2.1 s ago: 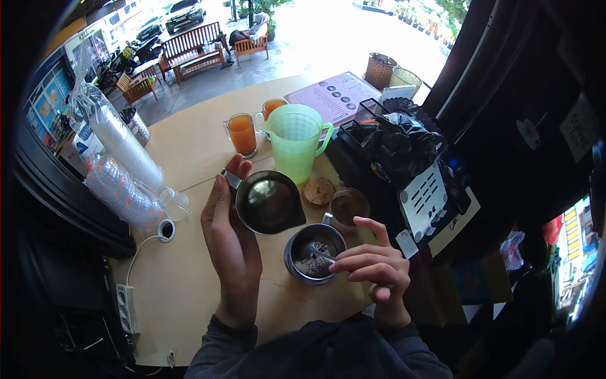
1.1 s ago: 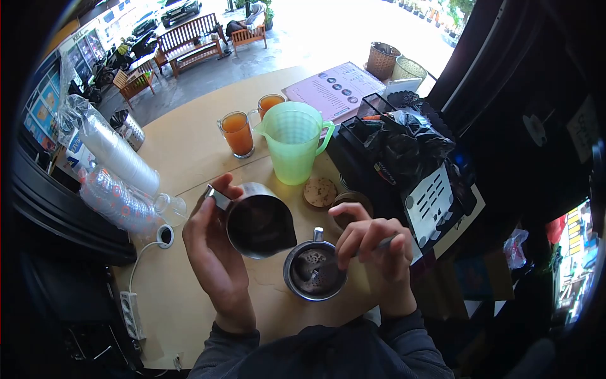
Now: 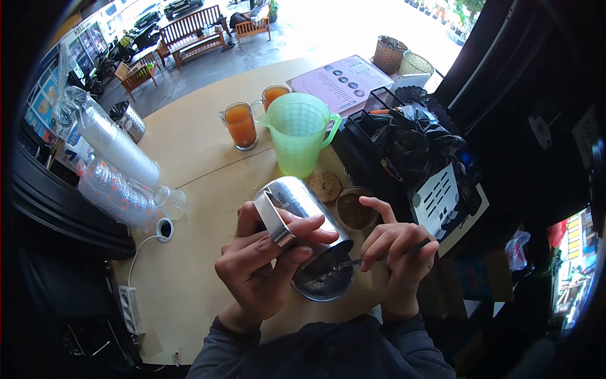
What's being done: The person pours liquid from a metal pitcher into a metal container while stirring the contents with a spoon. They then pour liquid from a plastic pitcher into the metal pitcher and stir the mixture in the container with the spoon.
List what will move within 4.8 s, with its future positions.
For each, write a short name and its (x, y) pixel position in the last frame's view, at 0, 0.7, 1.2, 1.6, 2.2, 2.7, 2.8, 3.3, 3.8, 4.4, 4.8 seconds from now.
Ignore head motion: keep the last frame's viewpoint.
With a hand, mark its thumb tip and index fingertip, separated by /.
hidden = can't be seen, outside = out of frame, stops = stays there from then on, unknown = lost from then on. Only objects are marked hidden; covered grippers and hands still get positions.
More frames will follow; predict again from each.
stainless steel pitcher: (301, 220) (295, 229) (287, 230) (290, 233) (293, 235) (295, 236) (294, 236) (293, 230) (292, 229) (293, 230) (288, 228)
long metal spoon: (360, 261) (366, 266) (357, 289) (350, 287) (358, 285) (391, 264) (406, 258) (393, 221) (382, 211) stops
left hand: (312, 247)/(314, 214) (288, 229)/(290, 201) (276, 226)/(284, 198) (276, 224)/(285, 198) unknown
right hand: (447, 240)/(391, 261) (463, 258)/(397, 266) (409, 359)/(386, 305) (391, 357)/(374, 307) (408, 331)/(375, 295) (465, 296)/(436, 271) (473, 292)/(448, 266) (429, 219)/(422, 219) (407, 201)/(401, 204) (404, 199)/(397, 203) (396, 206)/(391, 211)

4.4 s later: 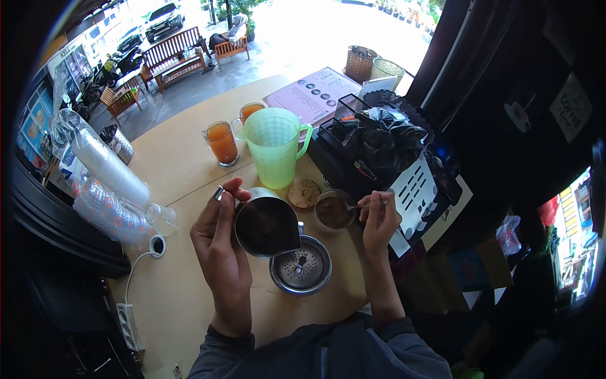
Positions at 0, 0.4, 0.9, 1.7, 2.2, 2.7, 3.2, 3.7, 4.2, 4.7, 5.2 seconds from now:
long metal spoon: (355, 208) (352, 206) (369, 222) (353, 264) (342, 264) (343, 264) (351, 271) (340, 267) (326, 275) (336, 279) (318, 272)
left hand: (220, 196)/(235, 179) (216, 196)/(230, 179) (217, 198)/(232, 181) (221, 207)/(234, 188) (239, 214)/(250, 197) (252, 219)/(259, 200) (254, 218)/(257, 199) (248, 218)/(256, 199) (217, 205)/(233, 188) (237, 213)/(248, 195) (241, 212)/(251, 195)
right hand: (375, 194)/(370, 199) (368, 201)/(365, 206) (412, 239)/(395, 230) (434, 286)/(405, 270) (410, 292)/(383, 272) (414, 279)/(382, 265) (423, 279)/(391, 263) (414, 295)/(377, 270) (363, 322)/(349, 286) (384, 340)/(360, 298) (354, 327)/(339, 287)

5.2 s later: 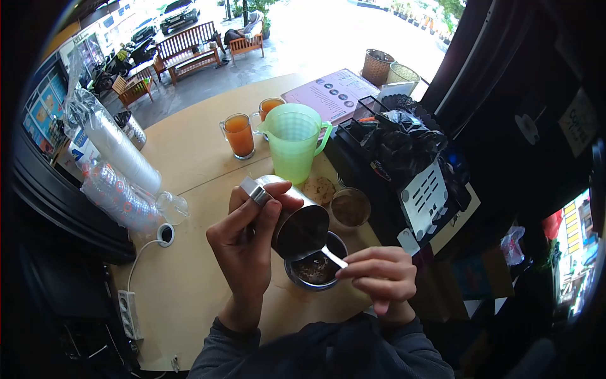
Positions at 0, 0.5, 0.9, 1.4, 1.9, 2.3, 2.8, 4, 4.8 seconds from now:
long metal spoon: (341, 263) (338, 271) (345, 265) (353, 266) (336, 272) (343, 253) (338, 250) (343, 241) (336, 254)
left hand: (272, 199)/(281, 183) (274, 199)/(282, 183) (272, 199)/(281, 183) (295, 213)/(303, 196) (271, 200)/(281, 185) (270, 202)/(281, 186) (271, 200)/(280, 183) (303, 231)/(302, 206) (270, 206)/(273, 186)
right hand: (375, 318)/(359, 279) (384, 311)/(361, 276) (357, 324)/(360, 288) (390, 323)/(372, 281) (347, 335)/(349, 296) (376, 305)/(358, 269) (411, 252)/(364, 248) (422, 229)/(373, 239) (409, 258)/(366, 255)

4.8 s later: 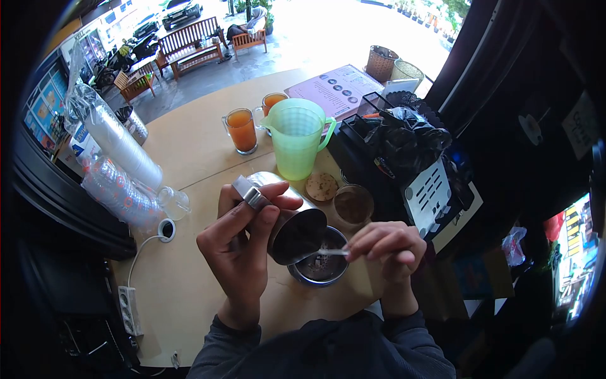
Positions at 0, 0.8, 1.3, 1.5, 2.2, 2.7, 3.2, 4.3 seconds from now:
stainless steel pitcher: (288, 218) (293, 217) (293, 217) (292, 216) (290, 205) (289, 221) (295, 220) (294, 209)
long metal spoon: (340, 252) (349, 257) (345, 275) (345, 263) (350, 264) (341, 265) (339, 262) (353, 258)
left hand: (273, 202)/(277, 182) (283, 205)/(287, 183) (281, 202)/(286, 183) (287, 207)/(291, 186) (299, 208)/(302, 189) (277, 208)/(276, 189) (288, 210)/(292, 186) (304, 214)/(309, 198)
right hand: (414, 257)/(370, 253) (403, 298)/(368, 266) (351, 344)/(357, 300) (346, 332)/(355, 289) (363, 328)/(363, 284) (398, 308)/(365, 273) (391, 312)/(360, 274) (397, 316)/(369, 273)

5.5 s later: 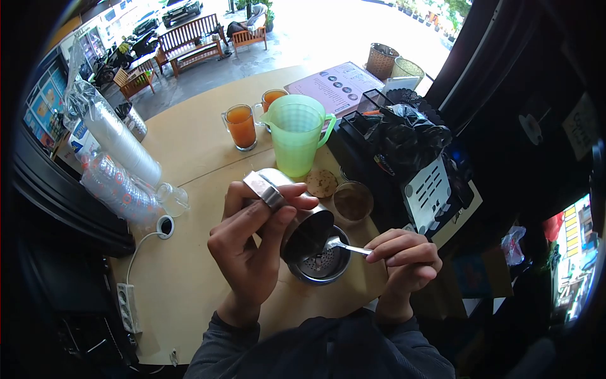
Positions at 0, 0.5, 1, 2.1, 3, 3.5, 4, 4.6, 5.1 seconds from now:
stainless steel pitcher: (294, 215) (290, 221) (288, 222) (290, 215) (287, 207) (289, 208) (293, 210) (280, 214) (293, 210)
long metal spoon: (360, 250) (344, 262) (354, 266) (398, 203) (371, 207) (358, 209) (391, 209) (363, 263) (359, 258)
left hand: (292, 204)/(297, 189) (249, 188)/(268, 174) (249, 191)/(268, 175) (248, 182)/(265, 168) (243, 175)/(259, 165) (246, 175)/(262, 164) (251, 179)/(268, 168) (242, 191)/(256, 174) (290, 205)/(298, 186)
right hand: (437, 280)/(387, 260) (406, 291)/(365, 269) (407, 312)/(378, 274) (426, 206)/(420, 205) unknown

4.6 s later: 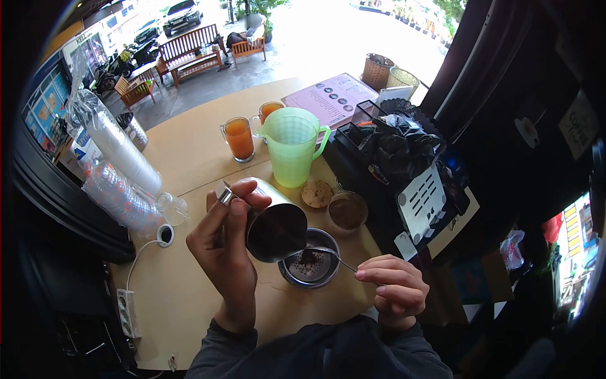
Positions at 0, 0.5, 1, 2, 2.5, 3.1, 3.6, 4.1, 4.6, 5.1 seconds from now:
stainless steel pitcher: (272, 222) (284, 218) (285, 217) (285, 212) (287, 217) (285, 218) (289, 213) (285, 212) (287, 213) (282, 214)
long metal spoon: (351, 268) (348, 264) (335, 266) (330, 261) (332, 256) (333, 262) (345, 258) (346, 266) (338, 262) (331, 261)
left hand: (236, 200)/(250, 185) (281, 213)/(288, 196) (278, 215)/(282, 198) (282, 214)/(287, 197) (286, 216)/(290, 198) (289, 217)/(295, 200) (287, 214)/(291, 201) (287, 212)/(290, 198) (304, 228)/(301, 207) (299, 227)/(300, 218)
right hand: (394, 314)/(380, 283) (394, 308)/(380, 276) (357, 314)/(352, 284) (384, 310)/(355, 277) (385, 297)/(355, 271) (391, 297)/(357, 275) (405, 275)/(366, 265) (413, 271)/(369, 267) (409, 270)/(364, 267) (390, 303)/(357, 275)

